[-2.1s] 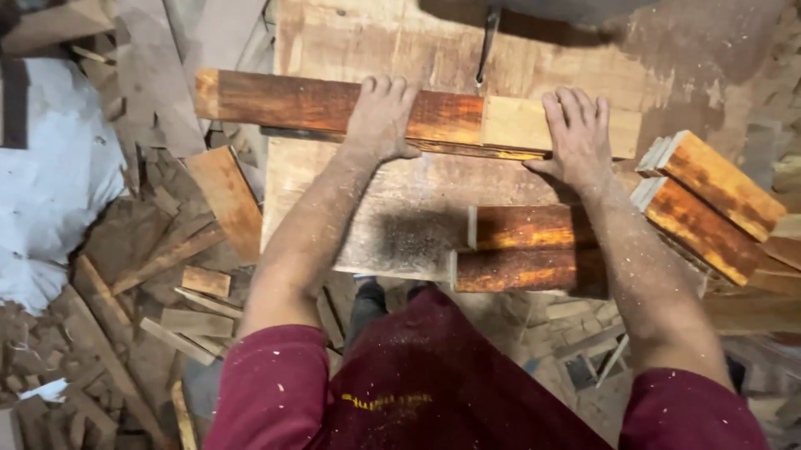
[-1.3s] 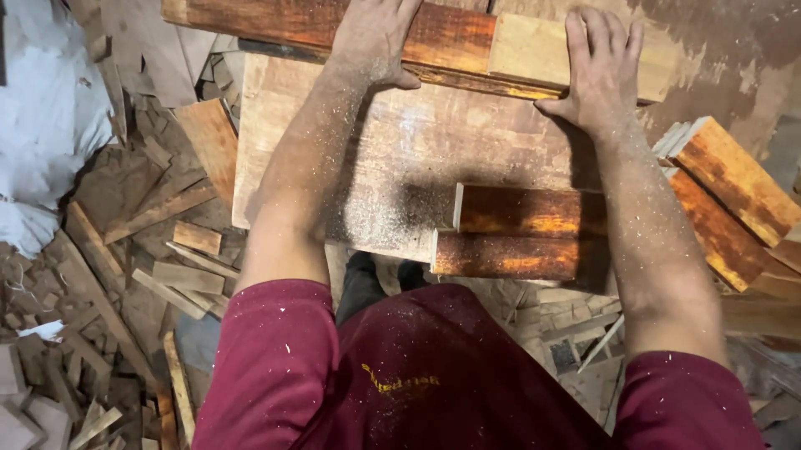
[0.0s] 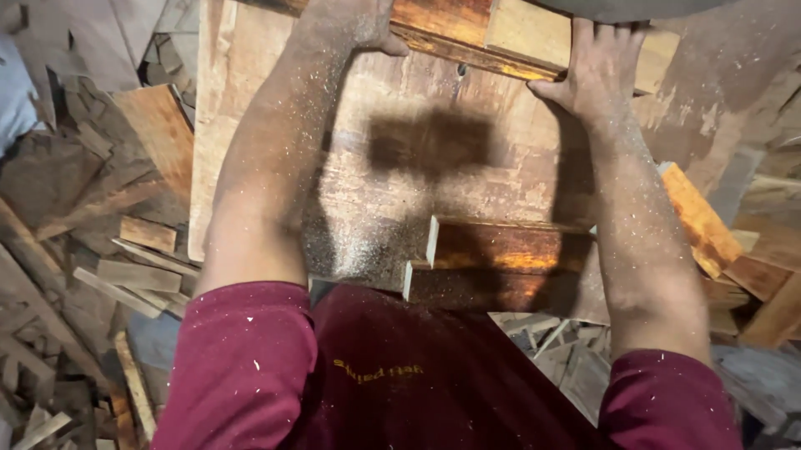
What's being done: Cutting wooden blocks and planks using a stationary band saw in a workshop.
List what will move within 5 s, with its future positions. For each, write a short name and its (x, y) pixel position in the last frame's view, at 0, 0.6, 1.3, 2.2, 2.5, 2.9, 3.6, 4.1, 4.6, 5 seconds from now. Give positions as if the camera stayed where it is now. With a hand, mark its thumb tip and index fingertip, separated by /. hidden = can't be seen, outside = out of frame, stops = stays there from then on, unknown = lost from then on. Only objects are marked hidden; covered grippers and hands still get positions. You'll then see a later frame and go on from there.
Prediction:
stack of long reddish-brown planks: (328, 6) (422, 3) (280, 10) (286, 77) (292, 14) outside outside (235, 150) (227, 176) (227, 176)
pale wooden template board: (578, 42) (580, 22) (564, 68) (545, 125) (561, 81) (583, 31) (584, 9) outside (522, 39) (533, 23)
stack of short orange boards: hidden hidden hidden hidden hidden hidden (481, 6) (522, 63) (472, 231) (462, 166)
thin black strip: hidden hidden (232, 48) (236, 106) (241, 48) outside outside (186, 169) (189, 190) (189, 190)
right hand: (534, 93)/(584, 7) (533, 78)/outside (573, 43)/(579, 62) (503, 162)/(541, 97) (515, 123)/(562, 50) (535, 76)/(584, 4) (537, 50)/outside outside (573, 55)/(581, 42) (566, 20)/(583, 17)

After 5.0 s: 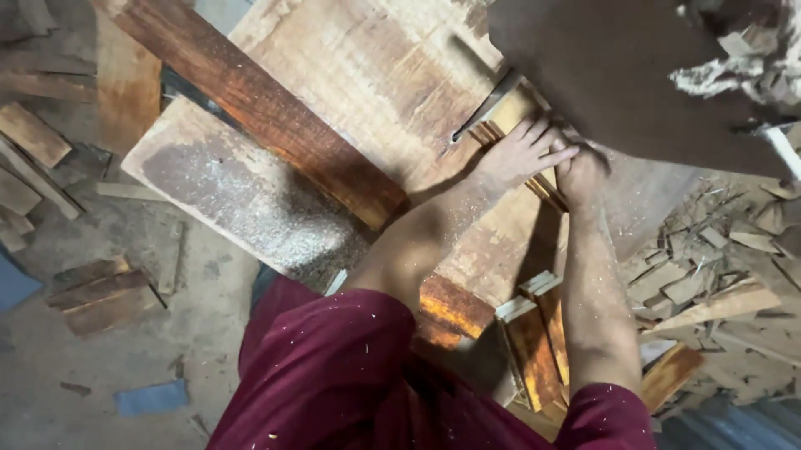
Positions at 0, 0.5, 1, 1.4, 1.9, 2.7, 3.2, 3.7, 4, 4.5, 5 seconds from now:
stack of long reddish-brown planks: (257, 106) (257, 106) (299, 126) (287, 108) (281, 118) (278, 114) (282, 116) (286, 114) (238, 85) (210, 67) (205, 74)
pale wooden template board: (532, 131) (543, 144) (598, 278) (606, 272) (595, 266) (580, 254) (587, 257) (457, 251) (353, 173) (356, 165) (352, 163)
stack of short orange boards: (519, 169) (526, 184) (584, 273) (601, 285) (606, 291) stops
thin black strip: (198, 98) (198, 98) (226, 105) (203, 82) hidden hidden hidden hidden hidden hidden hidden
left hand: (542, 159)/(577, 143) (548, 183)/(587, 166) (372, 245)/(392, 184) (317, 182)/(355, 121) (322, 184)/(347, 117) (321, 181)/(348, 120) (322, 179)/(348, 122) (327, 184)/(367, 116) (243, 143)/(264, 68) (277, 155)/(312, 89) (279, 154)/(309, 93)
right hand: (555, 141)/(564, 146) (563, 162)/(571, 162) (608, 292)/(613, 297) (601, 299)/(631, 288) (578, 297)/(612, 287) (565, 284)/(562, 273) (574, 287)/(565, 276) (423, 268)/(460, 223) (340, 173)/(356, 136) (343, 162)/(356, 127) (343, 157)/(353, 117)

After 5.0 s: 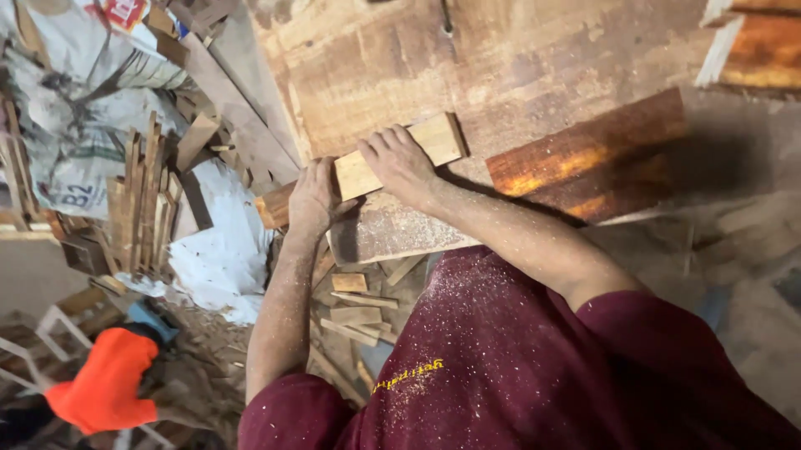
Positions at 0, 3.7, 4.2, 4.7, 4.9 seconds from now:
stack of long reddish-brown planks: (307, 200) (432, 15) (437, 1) (398, 45) (382, 63)
pale wooden template board: (397, 156) outside outside outside outside
right hand: (389, 159)/(364, 135) (524, 3)/outside outside outside outside

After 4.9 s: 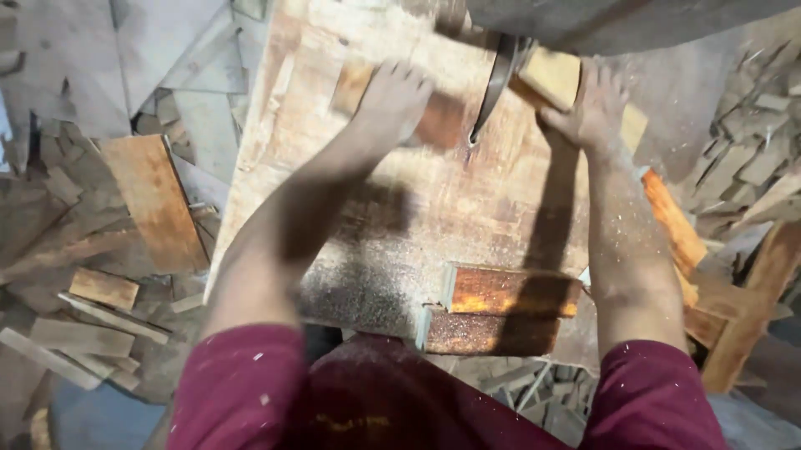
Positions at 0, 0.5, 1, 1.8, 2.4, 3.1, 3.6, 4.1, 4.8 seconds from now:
stack of long reddish-brown planks: (400, 105) (344, 196) (351, 197) (351, 197) (342, 191) (484, 198) (477, 194) (476, 166) (480, 137)
pale wooden template board: (586, 100) (570, 226) (532, 211) (689, 260) (491, 322) (496, 327) stops
stack of short dark brown boards: (532, 98) (491, 227) (528, 232) (674, 283) (685, 270) stops
thin black strip: hidden hidden hidden hidden hidden (404, 170) (397, 202) (396, 206) (395, 211)
left hand: (414, 137)/(424, 87) (411, 234)/(373, 174) (504, 219)/(470, 210) (661, 270)/(631, 238) (317, 229)/(300, 175) (466, 223)/(474, 176) (379, 225)/(377, 194) (452, 196)/(454, 143) (452, 163)/(469, 112)
right hand: (544, 113)/(588, 67) (539, 249)/(553, 192) (598, 196)/(608, 184) (721, 297)/(736, 284) (526, 361)/(550, 314) (506, 229)/(538, 179) (493, 225)/(525, 180) (481, 197)/(515, 152) (484, 169)/(523, 124)

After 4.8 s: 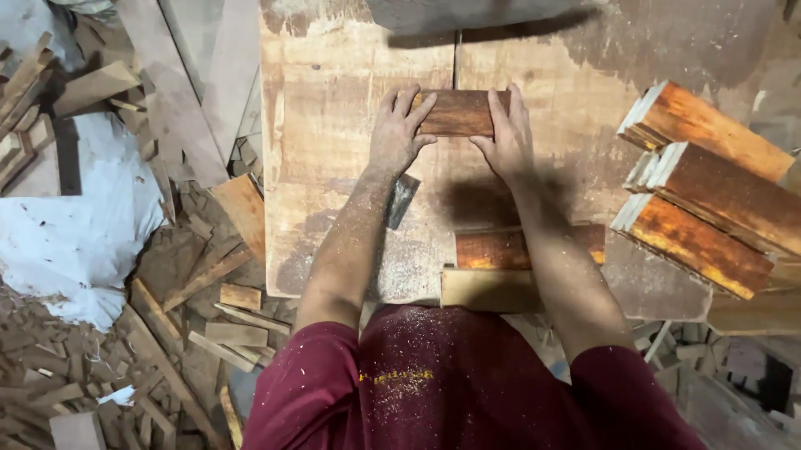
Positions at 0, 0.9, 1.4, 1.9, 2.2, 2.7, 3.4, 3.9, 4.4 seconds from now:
stack of long reddish-brown planks: (458, 112) (354, 147) (309, 239) (337, 244) (359, 212) hidden hidden hidden hidden
pale wooden template board: (501, 290) (501, 290) (501, 290) (501, 290) (501, 290) (501, 290) (501, 290) (501, 290) (510, 275)
stack of short orange-brown boards: (528, 246) (528, 246) (528, 246) (528, 246) (528, 246) (528, 246) (525, 242) (541, 254) (505, 290)
small brown wood offcut: hidden (478, 134) (328, 122) hidden hidden hidden hidden hidden hidden
left hand: (436, 144)/(434, 96) (369, 172)/(355, 130) (327, 257)/(293, 232) (336, 265)/(325, 238) (358, 238)/(364, 217) (243, 239)/(238, 221) (466, 258)/(443, 231) (488, 277)/(454, 234) (452, 294)/(444, 274)
right hand: (472, 141)/(493, 89) (477, 161)/(493, 112) (340, 166)/(346, 99) (388, 245)/(375, 207) (390, 225)/(389, 201) (225, 162)/(198, 117) (591, 252)/(602, 233) (622, 282)/(630, 241) (588, 308)/(578, 280)

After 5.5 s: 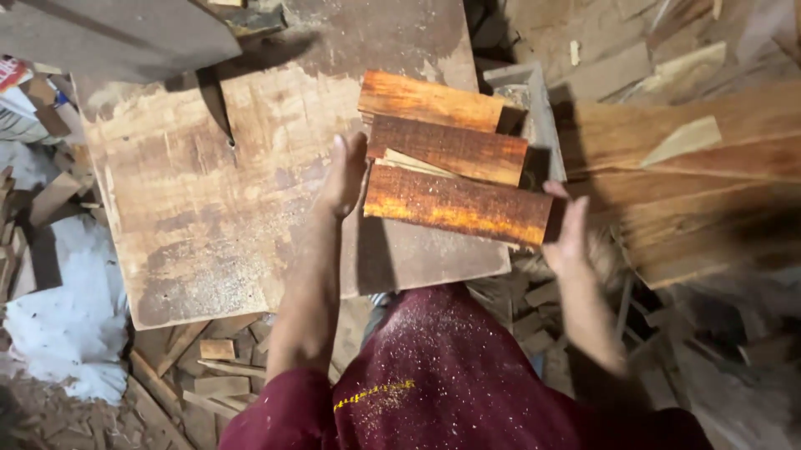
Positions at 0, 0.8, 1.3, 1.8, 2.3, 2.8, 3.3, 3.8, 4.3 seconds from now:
pale wooden template board: (416, 164) (386, 226) (387, 222) (380, 217) (384, 226) (389, 238) (382, 245) (498, 281) (528, 188)
stack of short orange boards: (432, 103) (432, 103) (430, 102) (453, 93) (450, 166) (424, 176) (417, 181) stops
stack of short dark brown boards: (448, 149) (415, 196) (346, 198) (346, 198) (346, 198) (346, 198) (346, 198) (346, 198) hidden
stack of short orange-brown boards: (457, 204) (419, 255) (428, 246) (417, 243) (401, 250) (402, 278) (348, 343) (313, 335) (412, 245)
left hand: (338, 139)/(358, 133) (329, 214)/(357, 212) (340, 210)/(367, 214) (399, 283)/(349, 211) (361, 264)/(325, 234) (367, 296)/(326, 259) (316, 359)/(300, 318) (253, 307)/(262, 256) (330, 227)/(331, 212)
right hand: (589, 198)/(550, 181) (510, 176)/(501, 160) (453, 126)/(462, 89) (484, 114)/(489, 100) (483, 164)/(472, 134) (451, 194)/(454, 146) (393, 281)/(384, 242) (509, 311)/(525, 275) (546, 193)/(557, 177)

